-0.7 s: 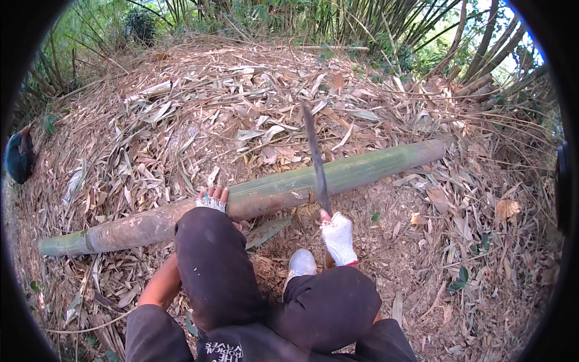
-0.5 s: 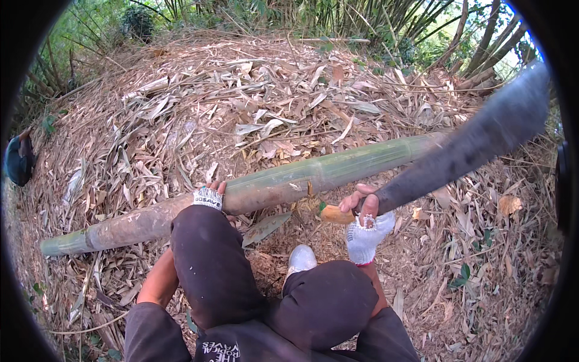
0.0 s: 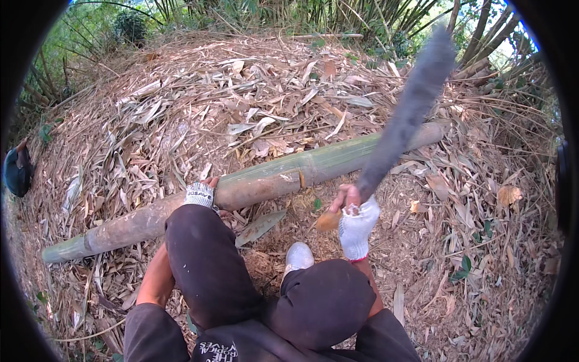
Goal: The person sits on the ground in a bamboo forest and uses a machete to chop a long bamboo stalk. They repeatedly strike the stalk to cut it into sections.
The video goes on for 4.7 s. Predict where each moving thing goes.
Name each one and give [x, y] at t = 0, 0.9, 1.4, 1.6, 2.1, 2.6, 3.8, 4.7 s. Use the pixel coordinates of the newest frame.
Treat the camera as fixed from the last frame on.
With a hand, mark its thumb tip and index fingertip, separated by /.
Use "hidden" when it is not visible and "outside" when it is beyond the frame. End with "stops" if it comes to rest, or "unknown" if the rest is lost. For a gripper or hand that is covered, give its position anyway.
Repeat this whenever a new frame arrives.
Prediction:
machete with wooden handle: [391, 143] [314, 180] [362, 152] [308, 178] [309, 176] [428, 138] [303, 193] [416, 132]
right hand: [347, 189]/[338, 193] [318, 213]/[321, 214] [318, 198]/[316, 200] [316, 217]/[324, 223] [317, 206]/[320, 209] [348, 168]/[336, 167] [313, 222]/[318, 229] [338, 189]/[333, 173]

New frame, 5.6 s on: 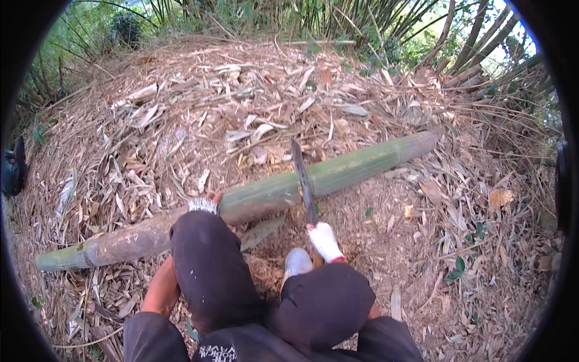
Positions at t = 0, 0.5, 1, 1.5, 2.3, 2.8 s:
machete with wooden handle: [307, 195] [390, 157] [416, 147] [308, 179] [351, 132] [298, 178]
right hand: [309, 222]/[308, 230] [322, 202]/[320, 197] [352, 177]/[344, 168] [310, 207]/[305, 215] [325, 183]/[315, 183] [305, 211]/[309, 218]

